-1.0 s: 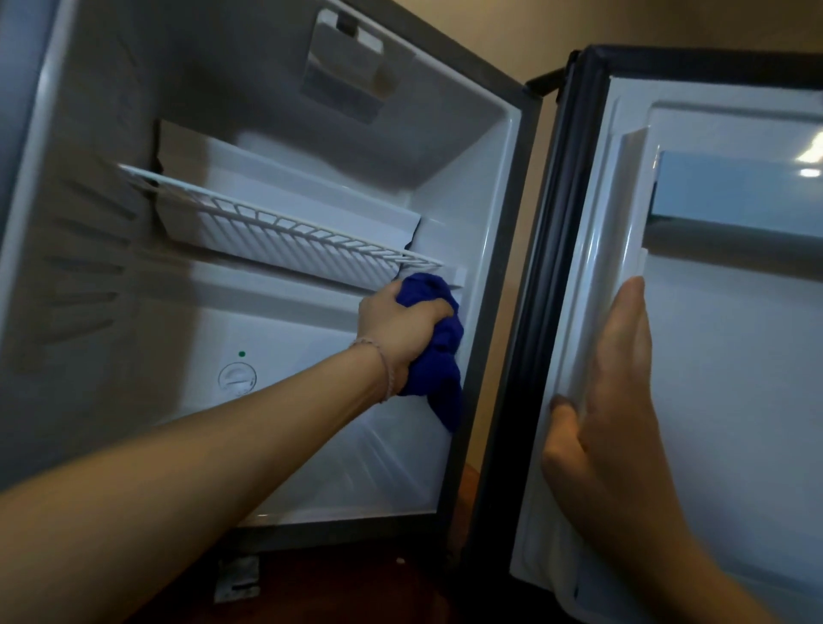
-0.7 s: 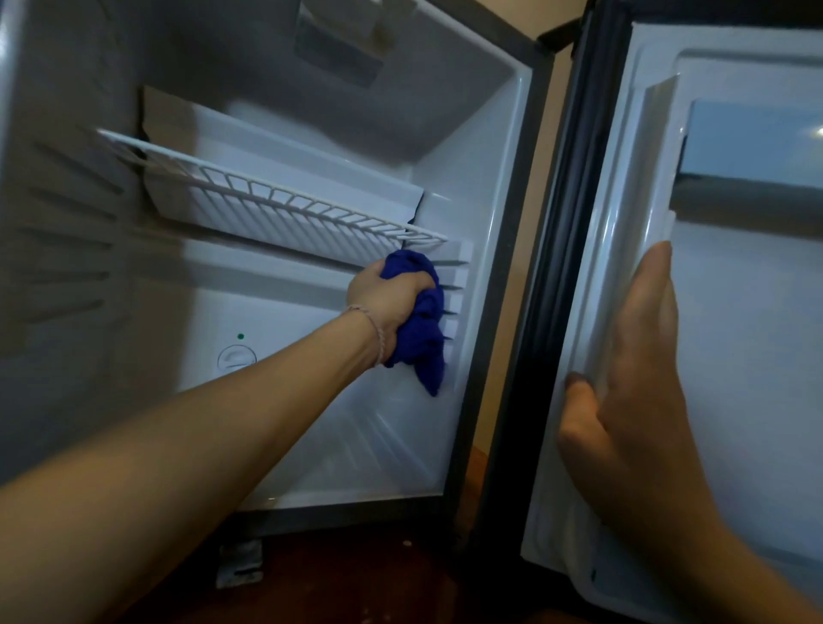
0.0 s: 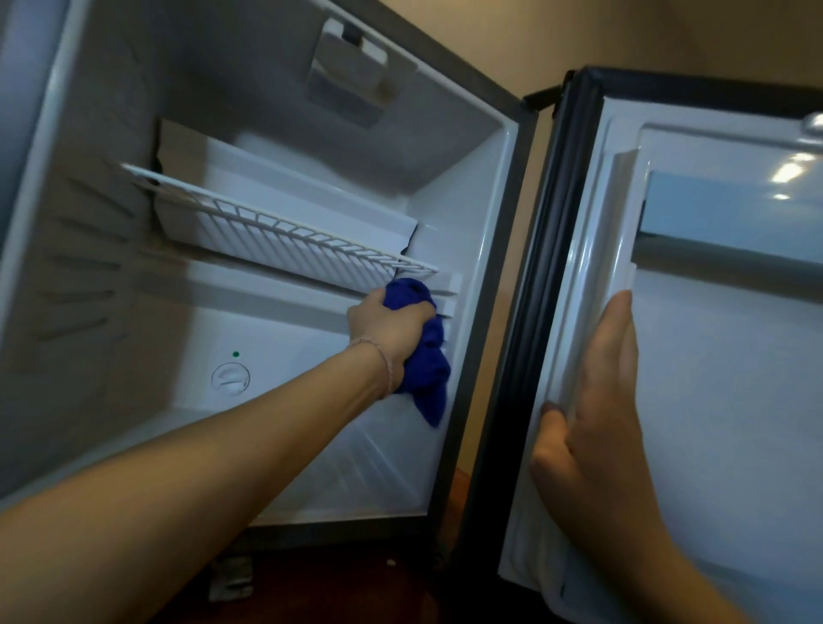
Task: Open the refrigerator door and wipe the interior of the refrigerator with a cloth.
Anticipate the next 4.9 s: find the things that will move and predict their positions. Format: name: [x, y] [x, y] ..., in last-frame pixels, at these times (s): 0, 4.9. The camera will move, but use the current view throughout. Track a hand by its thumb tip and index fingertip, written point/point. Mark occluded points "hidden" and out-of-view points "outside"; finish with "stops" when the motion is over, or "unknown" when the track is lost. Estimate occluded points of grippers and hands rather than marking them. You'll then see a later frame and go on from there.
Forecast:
blue cloth: [419, 342] [460, 196]
mini fridge door: [701, 380] [731, 392]
left hand: [436, 307]/[413, 295] [490, 160]/[451, 159]

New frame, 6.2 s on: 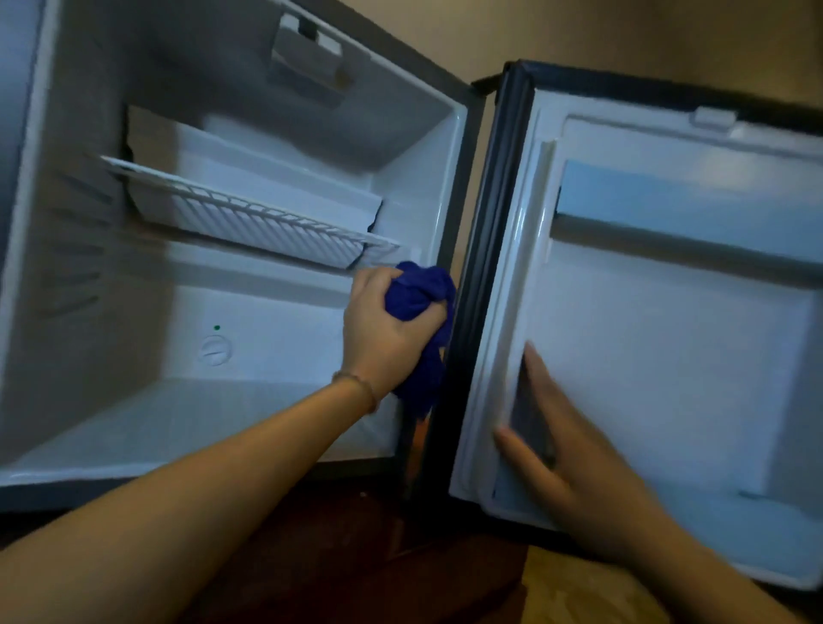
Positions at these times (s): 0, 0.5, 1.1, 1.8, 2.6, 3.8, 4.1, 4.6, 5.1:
blue cloth: [420, 322] [501, 271] [572, 159] [584, 217] [515, 469] [511, 447] [548, 317] [569, 231] [517, 389]
mini fridge door: [649, 328] [630, 306] [653, 322] [638, 327] [677, 329] [678, 332] [670, 327] [668, 327] [698, 332]
left hand: [441, 307]/[421, 289] [532, 248]/[497, 220] [617, 150]/[587, 112] [616, 225]/[598, 188] [544, 473]/[514, 447] [540, 469]/[510, 434] [578, 325]/[547, 295] [595, 232]/[573, 208] [544, 396]/[517, 370]
right hand: [494, 433]/[526, 340] [534, 433]/[555, 467] [563, 460]/[577, 453] [567, 448]/[580, 448] [575, 466]/[596, 467] [558, 453]/[597, 466] [573, 463]/[594, 461] [573, 462]/[601, 463] [566, 464]/[597, 471]

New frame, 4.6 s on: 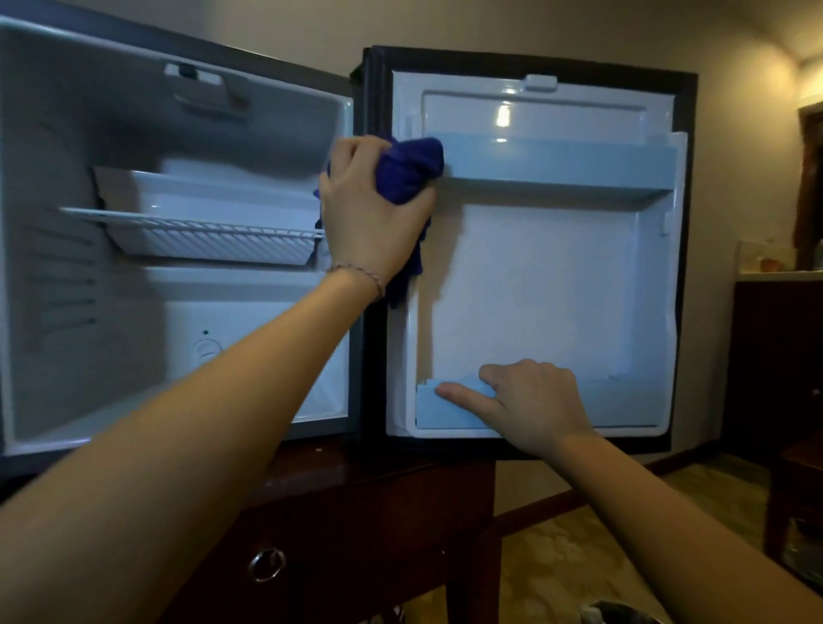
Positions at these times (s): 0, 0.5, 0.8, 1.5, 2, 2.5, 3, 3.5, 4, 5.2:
blue cloth: [405, 187] [390, 335] [400, 97] [383, 383] [469, 367] [530, 392] [515, 388] [554, 387] [535, 412] [475, 395]
mini fridge door: [531, 257] [550, 256] [545, 257] [543, 256] [530, 248] [530, 247] [531, 245] [530, 241] [527, 242] [522, 245]
left hand: [429, 183]/[402, 166] [415, 338]/[388, 319] [429, 97]/[396, 79] [411, 387]/[385, 367] [504, 415]/[495, 371] [574, 405]/[558, 335] [552, 422]/[518, 316] [550, 420]/[483, 394] [532, 453]/[478, 394] [421, 315]/[355, 236]
right hand: [449, 394]/[506, 398] [435, 395]/[497, 405] [437, 395]/[501, 405] [434, 391]/[495, 406] [541, 367]/[566, 405] [569, 325]/[552, 353] [503, 357]/[520, 345] [564, 348]/[547, 301] [516, 425]/[505, 365] [457, 347]/[448, 319]

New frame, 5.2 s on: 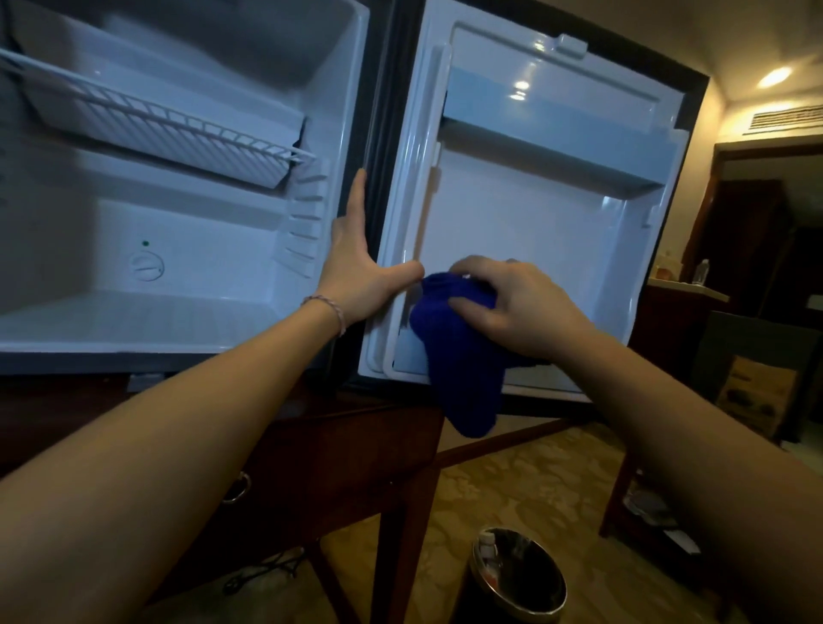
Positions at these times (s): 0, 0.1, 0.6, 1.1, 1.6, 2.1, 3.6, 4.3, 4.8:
blue cloth: [459, 345] [462, 340] [456, 368] [448, 372] [504, 379] [488, 378] [439, 371] [500, 297] [494, 250]
mini fridge door: [521, 212] [521, 211] [514, 210] [515, 217] [521, 215] [521, 215] [526, 217] [521, 221] [516, 229]
right hand: [451, 299]/[443, 271] [460, 291]/[452, 258] [428, 351]/[431, 308] [411, 360]/[434, 335] [469, 358]/[468, 331] [460, 360]/[469, 338] [414, 352]/[418, 312] [493, 277]/[513, 235] [457, 273]/[479, 224]

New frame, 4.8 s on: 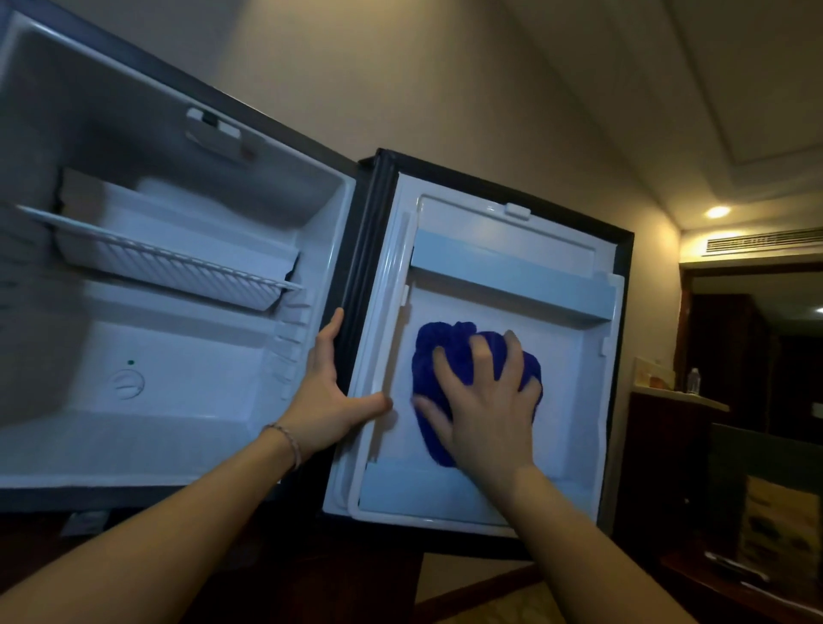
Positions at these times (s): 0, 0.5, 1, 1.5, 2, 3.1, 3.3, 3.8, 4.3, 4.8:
blue cloth: [463, 377] [457, 359] [454, 346] [456, 360] [467, 345] [515, 340] [481, 336] [480, 346] [435, 344] [493, 353]
right hand: [428, 399]/[447, 352] [445, 390]/[448, 347] [441, 372]/[443, 322] [426, 447]/[419, 330] [427, 341]/[449, 335] [492, 325]/[513, 325] [461, 309]/[476, 321] [455, 342]/[509, 316] [412, 339]/[442, 312] [476, 341]/[505, 313]

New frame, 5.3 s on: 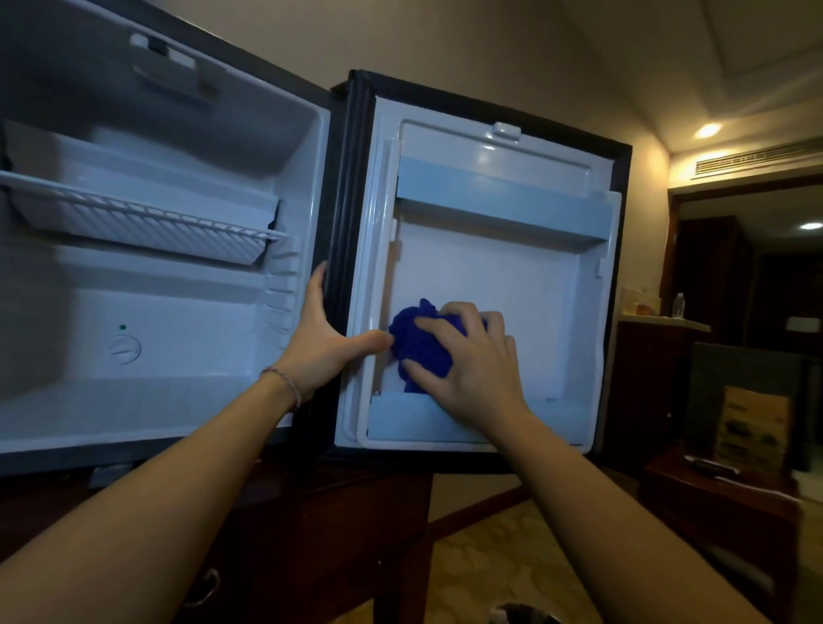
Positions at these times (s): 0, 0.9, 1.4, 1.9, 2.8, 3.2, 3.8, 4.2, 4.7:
blue cloth: [423, 341] [406, 342] [515, 343] [409, 329] [382, 328] [383, 317] [377, 350] [383, 311] [371, 352]
mini fridge door: [480, 277] [478, 278] [476, 275] [478, 283] [498, 290] [499, 290] [500, 280] [492, 285] [497, 288]
left hand: [394, 336]/[328, 259] [393, 329]/[331, 259] [394, 335]/[332, 279] [345, 282]/[343, 301] [336, 284]/[348, 309] [333, 286]/[344, 312] [342, 280]/[349, 311] stops
right hand: [408, 360]/[421, 321] [386, 363]/[397, 323] [506, 339]/[532, 312] [393, 322]/[408, 294] [371, 298]/[380, 278] [374, 270]/[382, 255] [357, 332]/[379, 324] [373, 264]/[389, 253] [352, 335]/[377, 308]

